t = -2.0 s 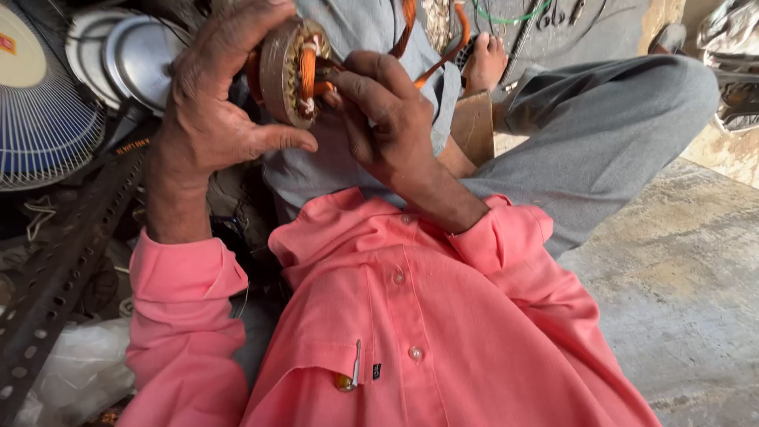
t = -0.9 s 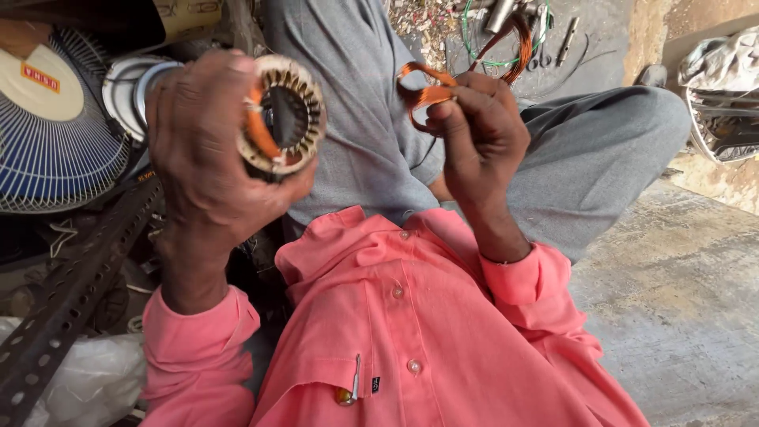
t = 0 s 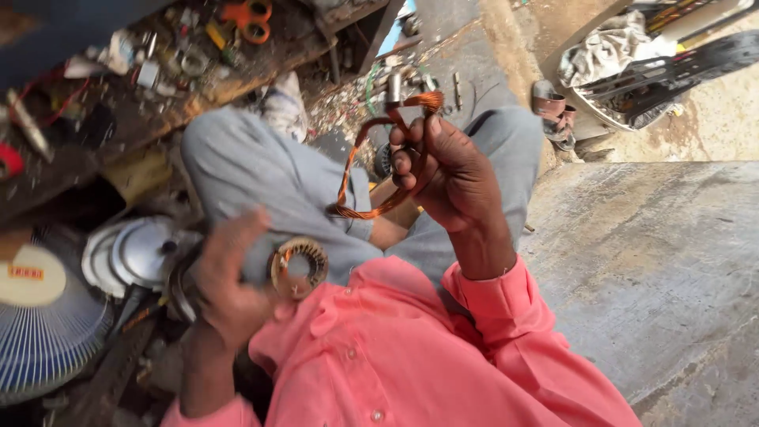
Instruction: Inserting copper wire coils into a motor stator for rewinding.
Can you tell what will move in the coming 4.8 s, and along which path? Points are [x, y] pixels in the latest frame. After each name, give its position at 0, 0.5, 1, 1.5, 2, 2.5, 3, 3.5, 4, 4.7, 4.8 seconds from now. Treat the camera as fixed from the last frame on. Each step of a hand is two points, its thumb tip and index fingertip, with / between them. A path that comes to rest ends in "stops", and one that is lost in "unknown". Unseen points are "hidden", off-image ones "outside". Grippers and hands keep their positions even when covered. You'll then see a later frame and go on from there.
bunch of copper wire coils: [389, 154] [369, 164] [370, 187] [378, 120] [344, 128] [334, 156] [335, 150] [339, 154] [364, 147] [273, 205] [276, 206]
left hand: [308, 283]/[261, 216] [343, 154]/[320, 69] [336, 189]/[348, 127] [266, 115]/[241, 61] [319, 154]/[335, 150] [316, 158]/[327, 152] [272, 129]/[256, 98] [272, 136]/[242, 94] [297, 186]/[231, 123] [274, 174]/[248, 145] [278, 181]/[257, 157]
right hand: [441, 122]/[419, 131] [414, 134]/[394, 142] [426, 179]/[377, 199] [404, 140]/[379, 159] [371, 180]/[382, 159] [334, 137]/[329, 129] [336, 130]/[333, 122] [349, 131]/[347, 123] [335, 151]/[329, 136] [292, 259]/[307, 161] [292, 266]/[274, 156]

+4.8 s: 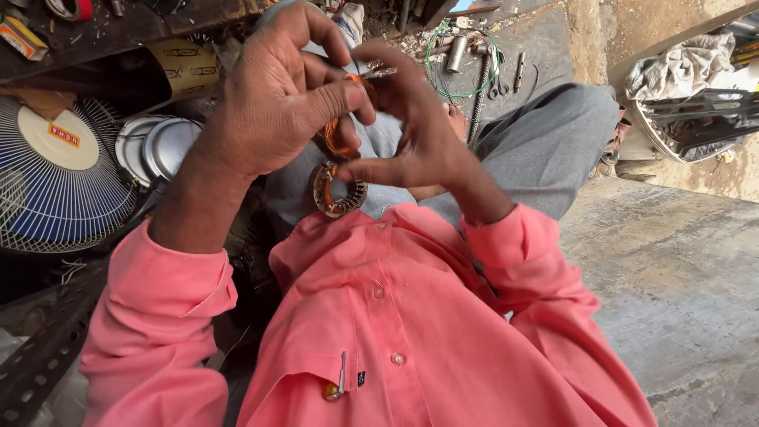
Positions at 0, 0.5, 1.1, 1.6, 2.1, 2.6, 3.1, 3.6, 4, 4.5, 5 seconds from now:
ring-shaped metal motor stator: [339, 189] [339, 189] [339, 189] [339, 189] [327, 181] [303, 103] [293, 152] [325, 157] [359, 145] [393, 147] [409, 153]
bunch of copper wire coils: [345, 113] [335, 102] [378, 88] [430, 93] [447, 87] [434, 90] [458, 81] [480, 83] [424, 125] [436, 113] [445, 108]
left hand: [356, 85]/[340, 55] [328, 85]/[335, 34] [304, 82]/[304, 59] [284, 103]/[253, 49] [309, 174]/[291, 140] [295, 122]/[233, 80] [310, 156]/[308, 91] [334, 157]/[298, 83] [357, 147]/[321, 86] [369, 137]/[369, 100] [344, 110]/[343, 81]
right hand: [344, 181]/[358, 57] [343, 191]/[294, 106] [358, 143]/[361, 134] [390, 126]/[394, 125] [449, 101]/[446, 118] [424, 108]/[416, 124] [456, 103]/[445, 115] [480, 106]/[461, 110] [383, 181]/[396, 142] [425, 146]/[417, 153] [459, 131]/[429, 161]

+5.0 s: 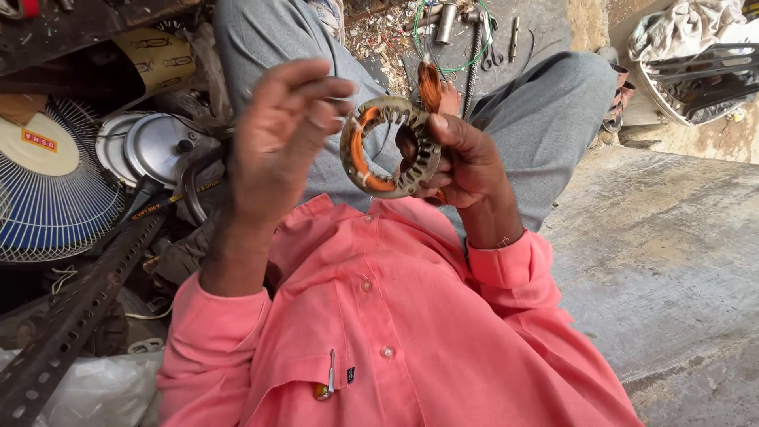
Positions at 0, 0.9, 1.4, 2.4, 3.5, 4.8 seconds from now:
ring-shaped metal motor stator: [390, 147] [415, 163] [402, 173] [366, 149] [264, 116] [297, 123]
bunch of copper wire coils: [428, 95] [459, 109] [439, 127] [400, 107] [452, 85] [404, 108]
left hand: [319, 104]/[316, 73] [375, 204]/[358, 123] [349, 188]/[361, 171] [364, 209]/[341, 169] [229, 150]/[212, 103] [295, 153]/[278, 108]
right hand: [444, 119]/[416, 151] [470, 137]/[430, 102] [449, 157]/[422, 125] [394, 136]/[407, 149] [440, 93]/[417, 116] [404, 123]/[383, 142]

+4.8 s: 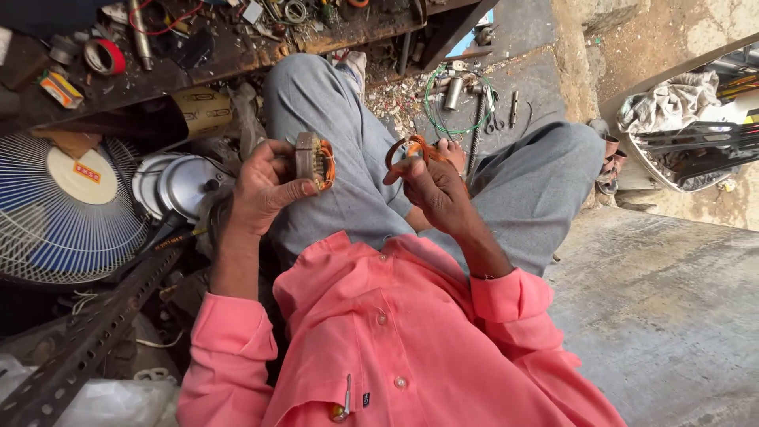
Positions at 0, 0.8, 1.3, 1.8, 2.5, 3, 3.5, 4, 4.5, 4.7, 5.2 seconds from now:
ring-shaped metal motor stator: [314, 163] [337, 246] stops
bunch of copper wire coils: [412, 154] [409, 161] [407, 160] [404, 178] [389, 195] [410, 173] [430, 170] [430, 178] [433, 173] [372, 178] [352, 181]
left hand: [311, 188]/[298, 149] [353, 226]/[345, 211] [358, 193]/[359, 187] [359, 186]/[371, 129] [392, 92]/[395, 24] [378, 198]/[394, 163] [394, 225]/[377, 158] [364, 184]/[365, 153] [355, 164]/[353, 145] [350, 178]/[356, 144] [316, 158]/[334, 130]
right hand: [411, 166]/[390, 183] [425, 183]/[416, 199] [416, 182]/[406, 198] [389, 201]/[380, 212] [390, 217]/[386, 232] [425, 198]/[406, 213] [405, 218]/[388, 219] [403, 206]/[396, 200] [381, 200]/[386, 193] [374, 201]/[369, 197] [366, 191]/[357, 204]

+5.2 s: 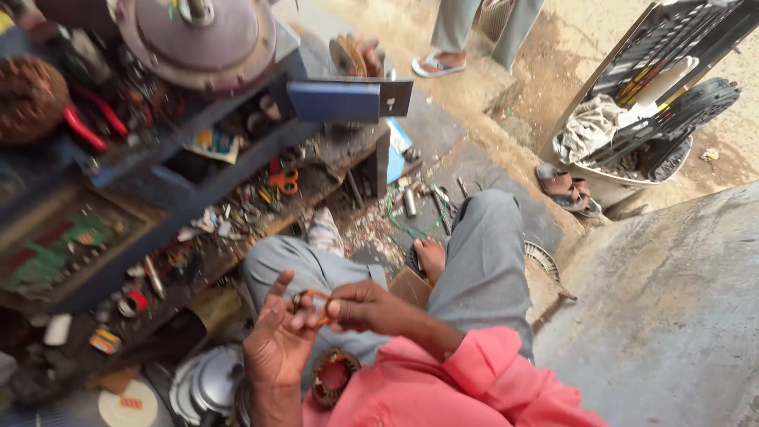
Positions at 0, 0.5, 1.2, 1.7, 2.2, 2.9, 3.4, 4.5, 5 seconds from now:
ring-shaped metal motor stator: [336, 377] [336, 377] [336, 377] [336, 377] [336, 377] [336, 377] [326, 355] [312, 340] [312, 325]
bunch of copper wire coils: [318, 306] [356, 275] [346, 283] [354, 287] [347, 274] [340, 263] [341, 256] [366, 232] [376, 237]
left hand: [279, 303]/[289, 275] [283, 306]/[280, 282] [278, 296]/[276, 284] [228, 288]/[218, 262] [224, 346]/[197, 328] [335, 370]/[272, 346] [326, 359]/[284, 334] [319, 339]/[315, 316] [313, 326]/[300, 300]
right hand: [332, 309]/[332, 322] [332, 328]/[312, 304] [342, 329]/[331, 321] [353, 332]/[343, 323] [345, 320]/[339, 310] [342, 298]/[342, 283] [344, 281]/[344, 274] [365, 266]/[370, 232] [374, 274]/[383, 267]

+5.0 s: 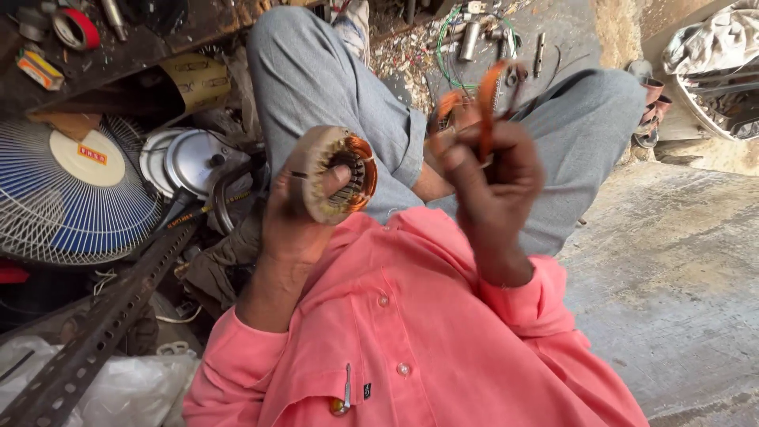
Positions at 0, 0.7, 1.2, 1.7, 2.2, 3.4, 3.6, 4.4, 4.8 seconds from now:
ring-shaped metal motor stator: [333, 174] [407, 171] [433, 162] [434, 160] [432, 162] [429, 162] [424, 162] [426, 163] [421, 167]
bunch of copper wire coils: [484, 104] [461, 111] [444, 93] [446, 93] [451, 92] [446, 92] [446, 93] [447, 90] [440, 94]
left hand: [344, 180]/[337, 142] [378, 164]/[362, 130] [378, 208]/[365, 162] [317, 193]/[326, 173] [346, 216]/[334, 197] [357, 196]/[348, 171] [361, 196]/[350, 193] [347, 181]/[314, 93] [351, 170]/[359, 155]
right hand: [455, 152]/[471, 150] [435, 175]/[452, 169] [473, 146]/[447, 110] [474, 142]/[450, 107] [473, 146]/[457, 122] [467, 145]/[450, 116] [463, 141]/[447, 112] [467, 147]/[453, 120] [461, 149]/[448, 123]

